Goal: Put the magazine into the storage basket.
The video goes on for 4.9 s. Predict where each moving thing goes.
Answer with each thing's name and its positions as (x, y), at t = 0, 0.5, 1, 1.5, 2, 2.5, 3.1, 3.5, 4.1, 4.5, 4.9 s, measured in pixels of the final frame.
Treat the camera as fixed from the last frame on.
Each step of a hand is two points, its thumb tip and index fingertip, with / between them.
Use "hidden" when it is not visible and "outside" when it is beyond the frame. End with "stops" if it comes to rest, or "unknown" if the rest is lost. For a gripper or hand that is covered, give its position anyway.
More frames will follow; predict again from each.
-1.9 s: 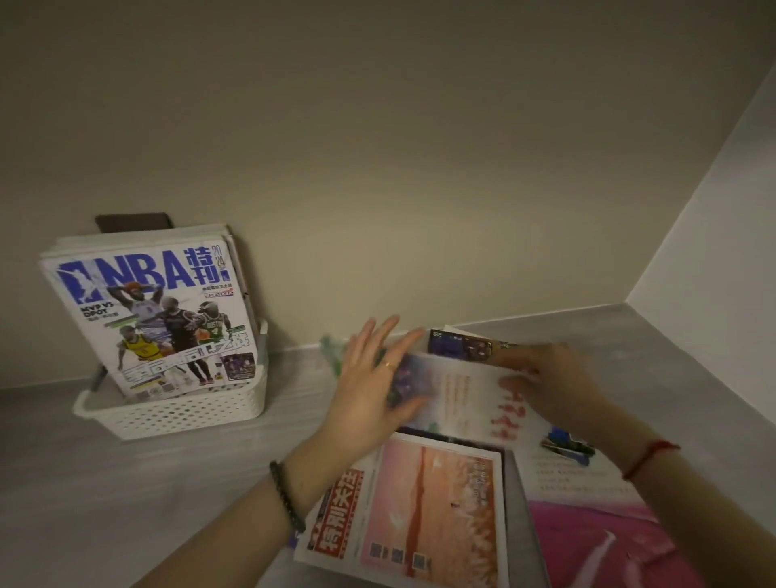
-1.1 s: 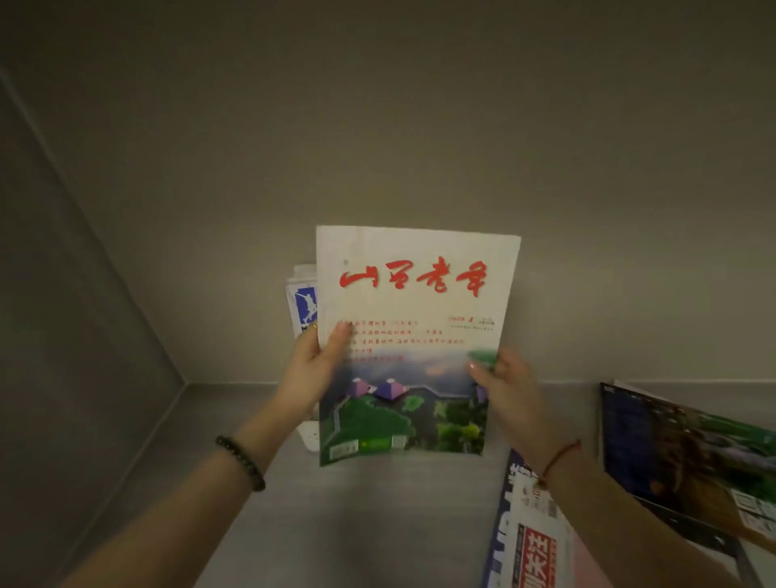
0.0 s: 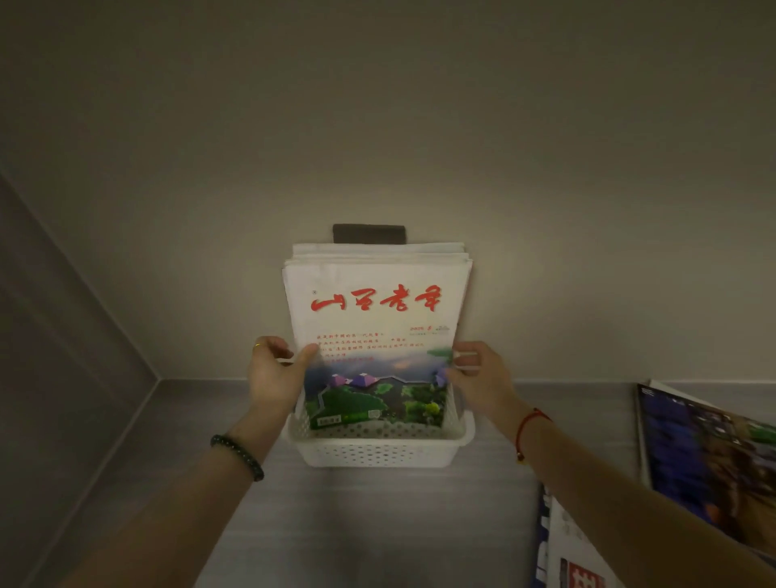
white magazine with green landscape cover: (378, 346) (452, 341) stops
pink and orange Special Focus magazine: (576, 558) (576, 558) outside outside (454, 346) (370, 340) (365, 360) (397, 392) stops
blue NBA magazine with Wolves player: (542, 533) (542, 533) (542, 533) (542, 533) (542, 533) (542, 533) (542, 533) (542, 533) outside outside (603, 485)
left hand: (313, 344)/(290, 347) (489, 508)/(488, 499) outside outside (404, 377)/(408, 365) (305, 342)/(302, 342) (326, 372)/(311, 387) (507, 579)/outside outside outside (563, 520)/(582, 480)
right hand: (444, 372)/(451, 354) (699, 538)/(694, 502) outside/(669, 535) outside/(687, 579) (555, 389)/(551, 380) (430, 354)/(430, 351) (464, 381)/(460, 357) (659, 536)/(645, 476) outside/(688, 561) outside/(704, 555) (702, 496)/(681, 472)

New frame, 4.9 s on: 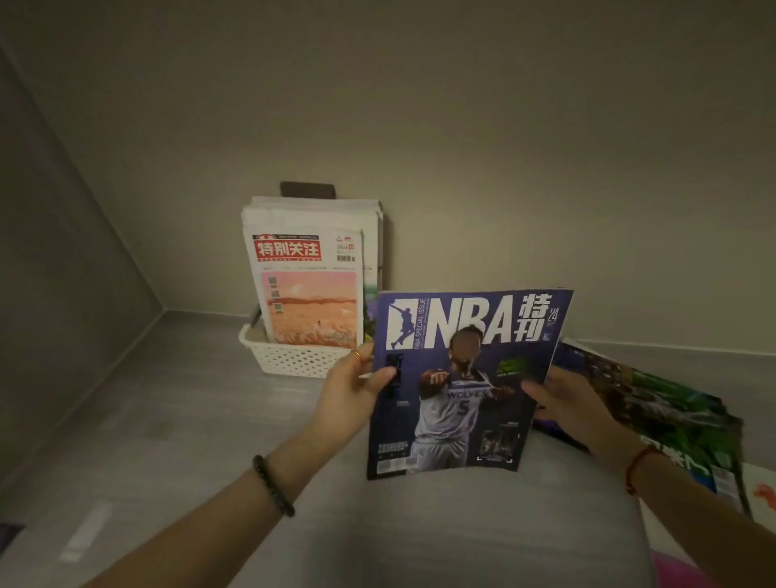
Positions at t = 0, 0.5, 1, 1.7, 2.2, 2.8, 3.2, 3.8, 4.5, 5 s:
blue NBA magazine with Wolves player: (461, 382) (335, 241) (335, 296) (309, 287) (309, 287) (309, 287) (309, 287) (309, 287) (309, 287) hidden
dark NBA magazine with green court: (649, 412) (649, 412) (649, 412) (649, 412) (615, 420) (613, 429) (536, 444) (350, 232) (311, 281) (310, 283)
left hand: (389, 370)/(397, 340) (244, 213)/(242, 204) (261, 268)/(239, 257) (392, 323)/(386, 313) (544, 411)/(535, 400) (592, 443)/(584, 446) (497, 425)/(494, 393) (269, 242)/(274, 230) (256, 285)/(244, 279) (278, 299)/(263, 302)
right hand: (518, 383)/(510, 369) (376, 252)/(375, 250) (369, 286)/(383, 282) (507, 413)/(518, 388) (645, 495)/(648, 447) (616, 462)/(606, 458) (572, 426)/(609, 394) (405, 243)/(401, 222) (359, 275)/(353, 277) (393, 311)/(392, 299)

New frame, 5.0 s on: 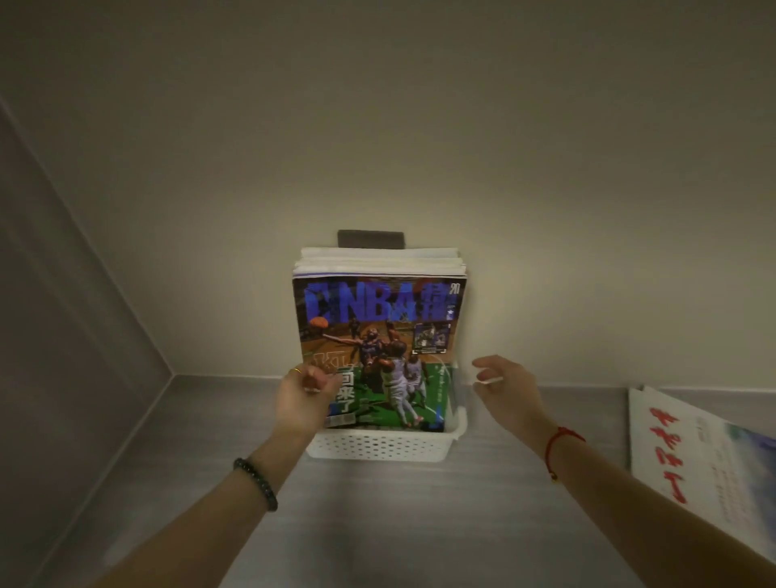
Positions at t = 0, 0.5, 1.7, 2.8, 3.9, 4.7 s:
white magazine with green landscape cover: (715, 473) (718, 486) (669, 556) (388, 332) (387, 359) (382, 349)
left hand: (340, 376)/(326, 383) (577, 468)/(572, 471) (681, 555)/(666, 515) (314, 345)/(302, 340) (336, 341)/(319, 320) (335, 344)/(310, 339)
right hand: (479, 381)/(473, 365) (731, 546)/(727, 502) outside (448, 332)/(443, 336) (410, 349)/(425, 323) (434, 368)/(455, 333)

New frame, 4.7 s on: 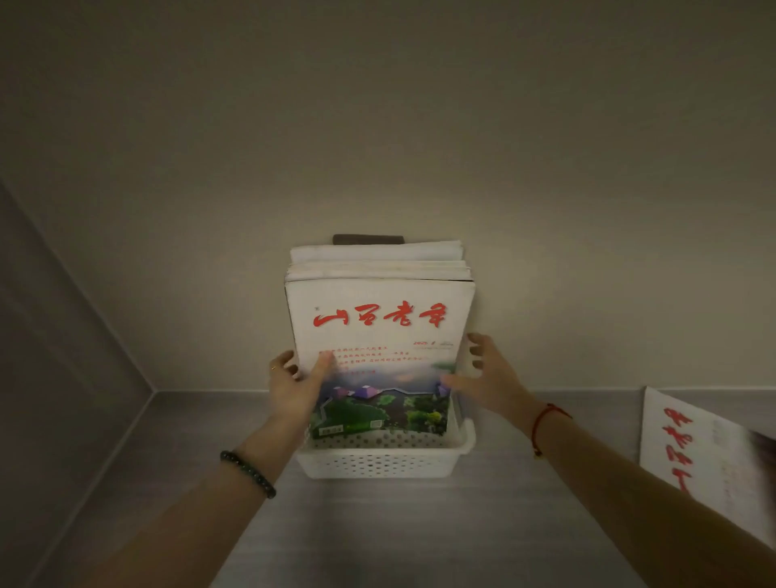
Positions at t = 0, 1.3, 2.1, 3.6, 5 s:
white magazine with brown landscape cover: (715, 467) (717, 467) (597, 423) (382, 365) (746, 483)
left hand: (331, 356)/(303, 350) (754, 560)/(755, 563) (609, 467)/(596, 434) (314, 380)/(297, 393) outside
right hand: (437, 378)/(457, 339) outside (738, 452)/(713, 428) (458, 371)/(463, 363) outside

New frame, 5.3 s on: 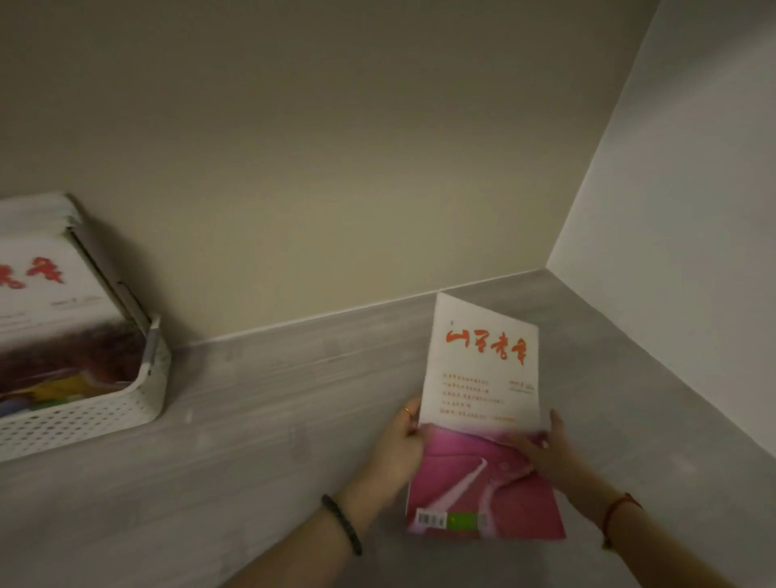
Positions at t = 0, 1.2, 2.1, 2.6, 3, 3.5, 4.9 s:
white and magenta magazine: (483, 424) outside outside outside outside (299, 368) outside
white plastic storage basket: (79, 415) (79, 415) (72, 425) (65, 434) (106, 471) (340, 460) (705, 468)
left hand: (439, 424)/(447, 395) outside (30, 401)/(45, 417) (31, 417)/(5, 416) (52, 460)/(40, 443) (320, 452)/(318, 429) (727, 443)/(688, 410)
right hand: (504, 437)/(537, 411) (103, 319)/(111, 319) (26, 326)/(47, 292) (36, 344)/(41, 311) (64, 379)/(99, 335) (371, 382)/(397, 349) outside

